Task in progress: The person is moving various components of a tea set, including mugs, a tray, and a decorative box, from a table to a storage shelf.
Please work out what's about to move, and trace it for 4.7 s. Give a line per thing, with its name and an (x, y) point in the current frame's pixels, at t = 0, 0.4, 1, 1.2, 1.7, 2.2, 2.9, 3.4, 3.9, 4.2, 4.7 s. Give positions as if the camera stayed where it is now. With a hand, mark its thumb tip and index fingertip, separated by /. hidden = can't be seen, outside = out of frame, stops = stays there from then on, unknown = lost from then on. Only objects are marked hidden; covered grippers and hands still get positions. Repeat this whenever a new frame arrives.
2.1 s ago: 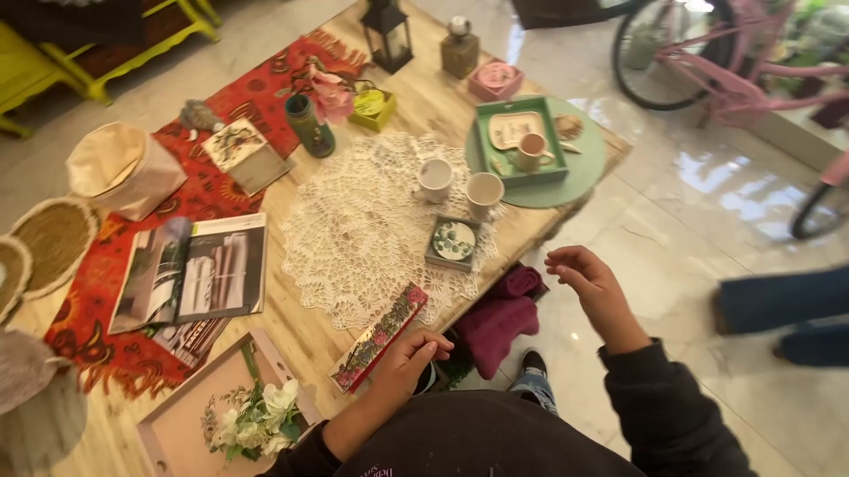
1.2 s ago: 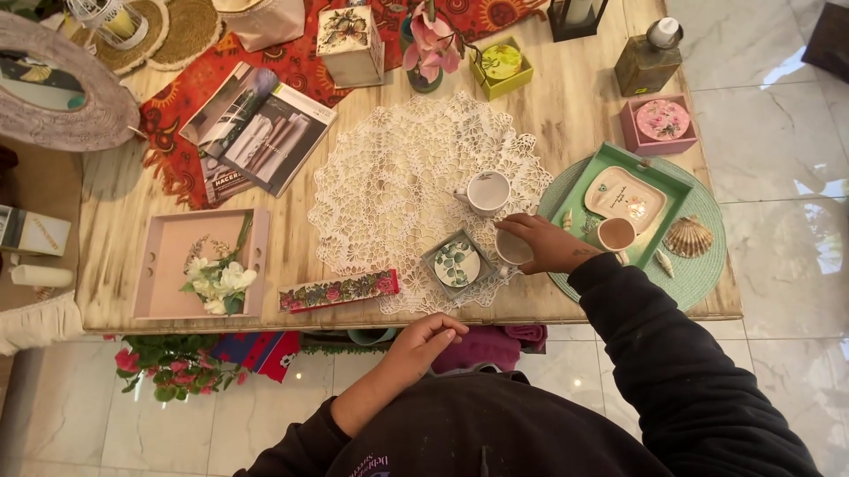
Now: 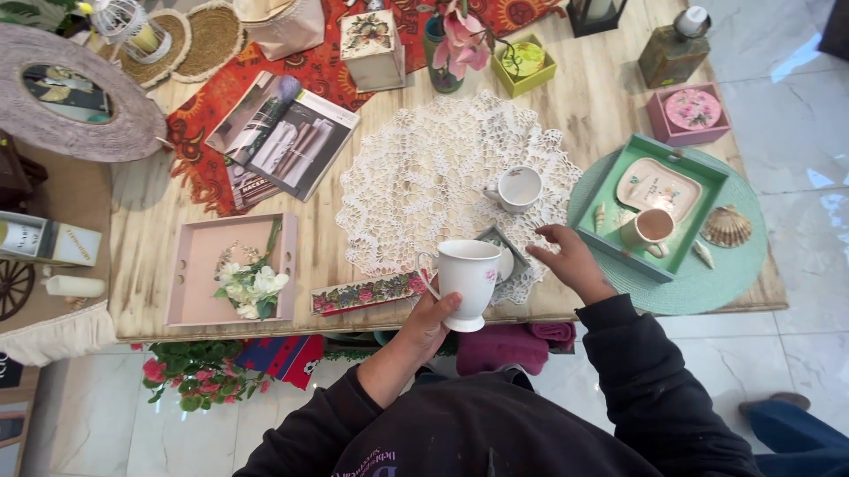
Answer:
white footed mug: (467, 281) (469, 274) (472, 274) (444, 286) (244, 450) outside outside outside outside outside outside
white floral mug: (519, 188) (521, 187) (520, 180) (515, 194) (338, 332) outside outside outside outside outside outside
left hand: (462, 293)/(465, 266) (467, 286)/(463, 262) (477, 289)/(463, 270) (454, 300)/(435, 278) outside/(247, 434) outside outside outside outside outside outside
right hand: (525, 248)/(536, 231) (510, 216)/(546, 188) (505, 204)/(532, 164) (501, 221)/(525, 175) (322, 368)/(329, 303) outside outside outside outside outside outside

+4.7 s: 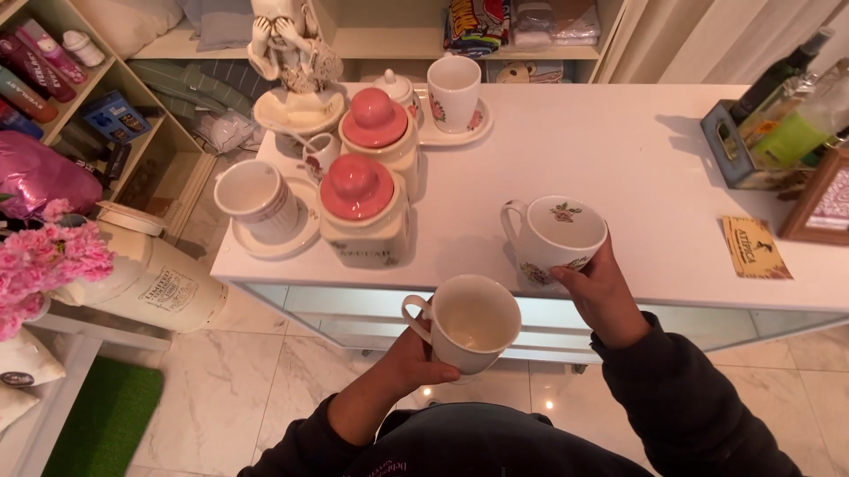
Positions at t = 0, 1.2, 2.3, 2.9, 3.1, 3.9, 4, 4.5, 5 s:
white footed mug: (474, 323) (463, 248) (462, 259) (458, 254) (464, 253) (478, 270) (479, 259) (473, 179) (443, 176)
white floral mug: (560, 240) (490, 142) (457, 144) (444, 131) stops
left hand: (457, 375)/(466, 304) (461, 291)/(451, 239) (455, 300)/(451, 240) (451, 294)/(449, 241) (459, 293)/(454, 242) (436, 270)/(475, 260) (431, 260)/(474, 259) (439, 225)/(479, 232) (427, 236)/(449, 223)
right hand: (553, 271)/(570, 218) (471, 173)/(519, 122) (457, 183)/(482, 126) (437, 168)/(474, 118) (449, 171)/(482, 127) (502, 283)/(458, 181) (500, 284)/(444, 198) (470, 210)/(469, 136) (437, 205)/(446, 137)

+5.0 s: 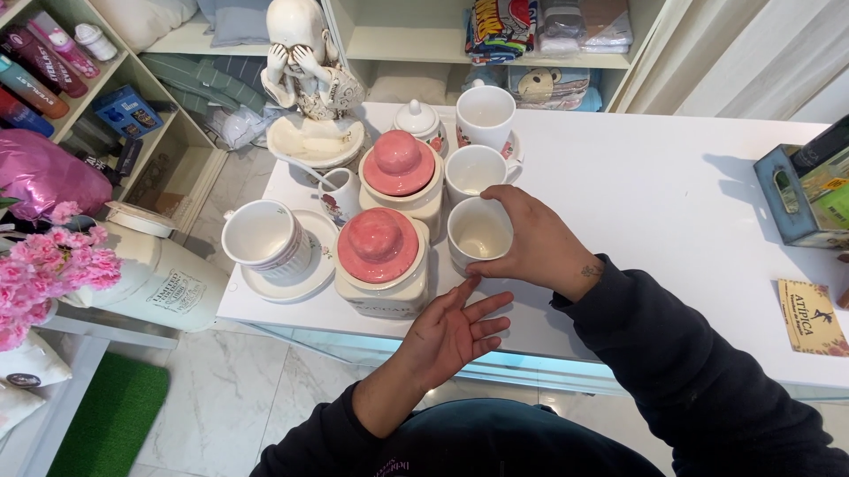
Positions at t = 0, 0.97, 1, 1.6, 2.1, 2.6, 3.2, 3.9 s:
left hand: (454, 290)/(479, 277) (458, 313)/(479, 290) (460, 316)/(481, 293) outside outside outside outside unknown
right hand: (470, 268)/(484, 189) (476, 281)/(499, 210) (482, 284)/(506, 218) outside outside outside outside unknown

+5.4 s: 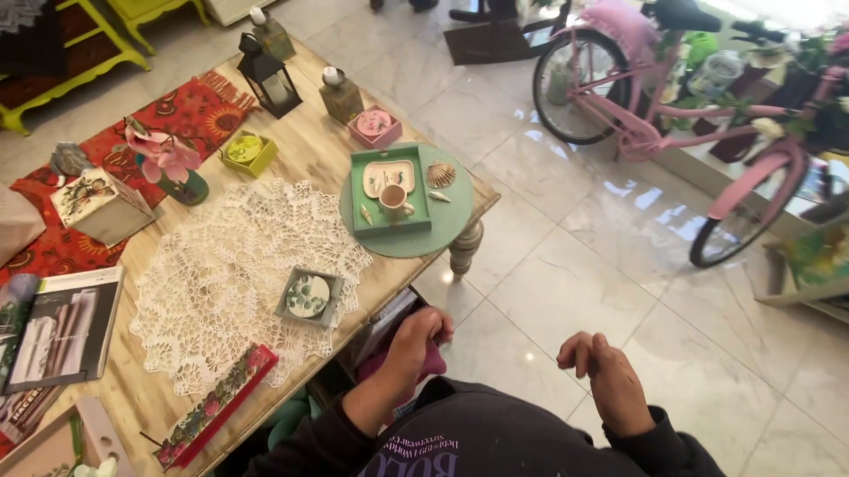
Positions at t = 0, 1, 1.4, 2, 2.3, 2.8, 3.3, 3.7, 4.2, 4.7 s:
scallop shell: (442, 174) (442, 174) (442, 174) (442, 174) (442, 174) (442, 174) (439, 177) (445, 176) (438, 146) (400, 169)
small white spiral shell: (439, 196) (439, 196) (439, 196) (439, 196) (431, 196) (425, 204) (418, 175) (396, 174) (395, 170) hidden
left hand: (435, 320)/(448, 335) (414, 202)/(425, 204) (404, 199)/(411, 198) (449, 188)/(435, 186) (454, 188)/(432, 182) (439, 200)/(431, 193) (427, 164)/(408, 165) (405, 168)/(388, 165) (398, 168)/(385, 158) (449, 180)/(420, 180)
right hand: (600, 333)/(585, 376) (465, 131)/(466, 136) (435, 142)/(434, 144) (447, 171)/(427, 168) (452, 174)/(423, 166) (450, 176)/(423, 169) (458, 175)/(425, 171) (460, 173)/(431, 170) (453, 144)/(422, 141) (416, 166)/(385, 161)

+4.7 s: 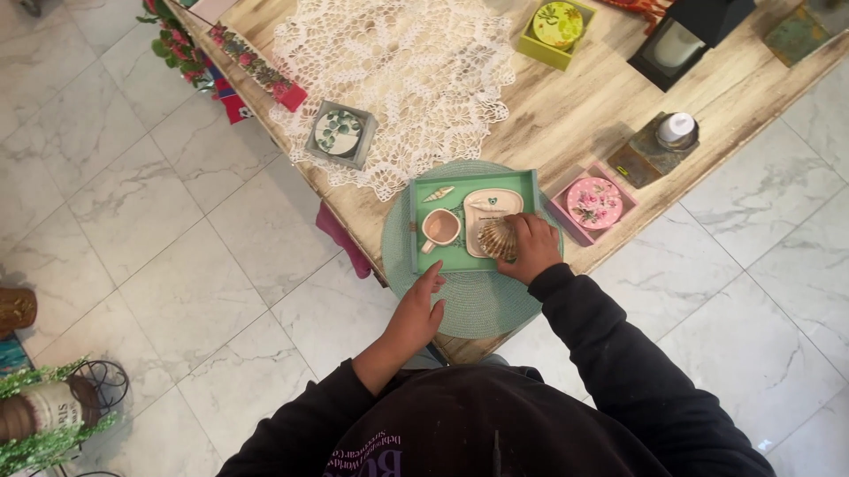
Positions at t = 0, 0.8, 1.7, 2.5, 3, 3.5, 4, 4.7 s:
green wooden tray: (474, 221) (474, 221) (472, 223) (390, 271) (232, 268) (84, 219) outside outside
small pink cup: (440, 228) (440, 228) (438, 229) (349, 285) (185, 284) (39, 242) outside outside
scallop shell: (497, 238) (495, 240) (490, 237) (410, 286) (247, 283) (96, 223) outside outside
left hand: (440, 303)/(439, 262) (413, 265)/(408, 248) (418, 263)/(406, 232) (331, 325)/(316, 295) (163, 331)/(154, 301) (19, 291)/(14, 270) outside outside
right hand: (501, 262)/(507, 218) (507, 254)/(511, 229) (532, 238)/(540, 219) (461, 277)/(463, 253) (311, 268)/(310, 242) (160, 198)/(158, 178) (8, 33)/(12, 16) outside

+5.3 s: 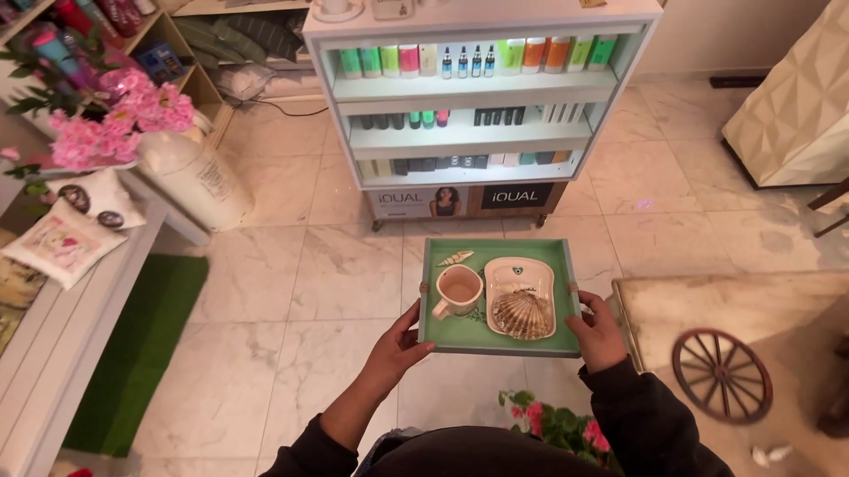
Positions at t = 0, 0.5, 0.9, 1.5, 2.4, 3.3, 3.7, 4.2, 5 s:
green wooden tray: (499, 295) (501, 121) (520, 30) outside outside outside stops
small pink cup: (458, 288) (470, 119) (491, 27) outside outside outside outside outside outside
scallop shell: (523, 314) (516, 136) (532, 45) outside outside hidden hidden outside outside
left hand: (434, 344)/(425, 295) (439, 155)/(436, 121) (460, 57)/(458, 33) outside outside outside outside (421, 7)/(426, 1) (415, 17)/(422, 11)
right hand: (571, 319)/(572, 297) (555, 147)/(565, 136) (572, 55)/(579, 45) outside outside outside outside outside outside

